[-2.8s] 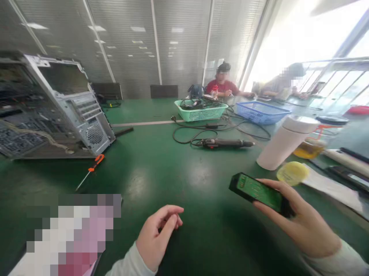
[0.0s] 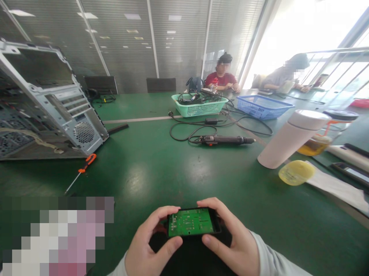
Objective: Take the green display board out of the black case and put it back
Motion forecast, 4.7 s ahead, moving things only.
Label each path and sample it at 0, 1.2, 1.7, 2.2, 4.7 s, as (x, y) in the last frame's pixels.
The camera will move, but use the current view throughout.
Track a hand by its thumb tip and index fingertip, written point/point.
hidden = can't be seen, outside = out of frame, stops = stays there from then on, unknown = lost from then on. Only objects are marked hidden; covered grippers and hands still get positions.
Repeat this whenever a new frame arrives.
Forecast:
black plastic case: (194, 228) (200, 241) (211, 246) (202, 247) (325, 222)
green display circuit board: (191, 222) (196, 235) (192, 248) (158, 210) (185, 253)
left hand: (179, 235)/(176, 212) (179, 244)/(181, 228) (189, 268)/(187, 243) (145, 205)/(159, 210) (176, 229)/(184, 238)
right hand: (205, 233)/(198, 206) (201, 251)/(199, 232) (200, 257)/(193, 238) (206, 235)/(200, 217) (197, 222)/(194, 241)

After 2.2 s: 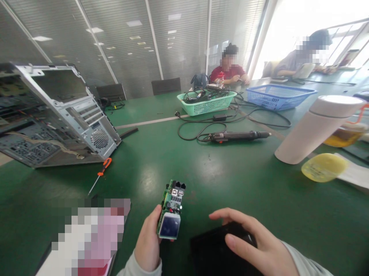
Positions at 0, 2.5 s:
black plastic case: (219, 249) (366, 225)
green display circuit board: (172, 210) (202, 253)
left hand: (160, 205)/(173, 210) (191, 229)/(200, 238)
right hand: (222, 236)/(214, 217) (212, 223)/(210, 242)

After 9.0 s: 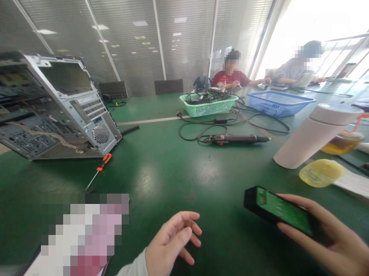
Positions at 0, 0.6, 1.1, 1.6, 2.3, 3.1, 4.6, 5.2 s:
black plastic case: (280, 214) (206, 221) (206, 216) (217, 213) (218, 221) (217, 220) (213, 229) (214, 230)
green display circuit board: (283, 209) (204, 223) (204, 211) hidden hidden hidden (210, 222) (210, 223)
left hand: (192, 227)/(199, 218) (181, 215)/(193, 215) (179, 216)/(192, 211) (181, 218)/(198, 217) (184, 219)/(200, 223) (188, 225)/(202, 224) (194, 238)/(191, 214) (192, 240)/(191, 215)
right hand: (265, 224)/(263, 201) (227, 231)/(211, 209) (218, 226)/(211, 212) (225, 204)/(223, 212) (224, 206)/(217, 213) (222, 206)/(215, 211) (215, 228)/(212, 206) (215, 229)/(212, 208)

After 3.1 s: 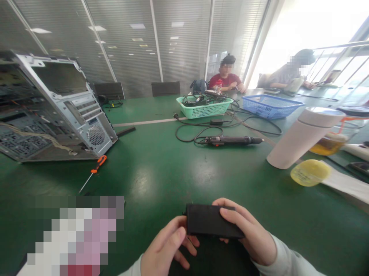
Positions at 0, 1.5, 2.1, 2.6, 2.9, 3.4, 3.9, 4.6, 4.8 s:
black plastic case: (212, 221) (209, 229) (209, 230) (209, 233) (209, 242) (208, 250) stops
green display circuit board: hidden (205, 222) (206, 223) (205, 225) (204, 232) stops
left hand: (184, 225)/(197, 225) (190, 239)/(187, 215) (188, 241)/(187, 216) (189, 236)/(188, 221) (188, 239)/(185, 232) (187, 236)/(186, 231) (186, 236)/(185, 230) stops
right hand: (217, 206)/(211, 211) (211, 228)/(207, 207) (210, 229)/(208, 209) (209, 232)/(207, 212) (209, 240)/(204, 218) (209, 246)/(204, 228) (209, 245)/(203, 226) (208, 241)/(206, 229) (210, 243)/(207, 232)

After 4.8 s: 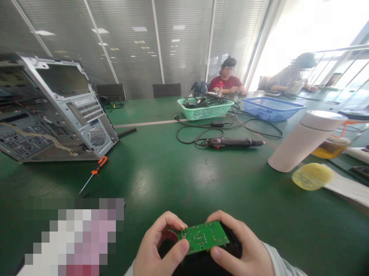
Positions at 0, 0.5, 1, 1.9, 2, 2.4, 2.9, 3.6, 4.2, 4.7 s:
black plastic case: (209, 256) (210, 258) (210, 258) (222, 254) (222, 254) (224, 252) (222, 247) (213, 248) (208, 242) (210, 222)
green display circuit board: (204, 237) (203, 241) (204, 241) (202, 247) (202, 246) (200, 245) (196, 238) (193, 232) (167, 219) (163, 217)
left hand: (185, 238)/(184, 236) (191, 250)/(194, 230) (194, 259)/(195, 235) (200, 270)/(190, 246) (199, 267)/(190, 245) (199, 263)/(190, 242) (191, 243)/(189, 235) (179, 223)/(185, 229) (165, 213)/(179, 219) (165, 214)/(177, 221)
right hand: (211, 248)/(208, 236) (210, 250)/(205, 235) (213, 251)/(208, 236) (212, 255)/(204, 238) (212, 255)/(204, 235) (213, 258)/(204, 233) (211, 255)/(204, 221) (212, 251)/(204, 210) (213, 236)/(208, 213) (214, 235)/(210, 213)

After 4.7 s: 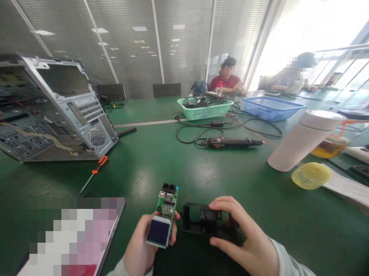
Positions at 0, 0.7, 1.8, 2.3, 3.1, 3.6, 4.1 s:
black plastic case: (209, 221) (217, 223) hidden (345, 228) stops
green display circuit board: (163, 215) (163, 212) (165, 216) (168, 219) (180, 239) (186, 231) (190, 220)
left hand: (165, 213)/(177, 219) (162, 212)/(175, 217) (162, 211)/(178, 220) (163, 211)/(180, 223) (179, 234)/(182, 239) (174, 215)/(186, 223) (176, 217)/(183, 214)
right hand: (213, 233)/(209, 211) (221, 204)/(211, 213) unknown

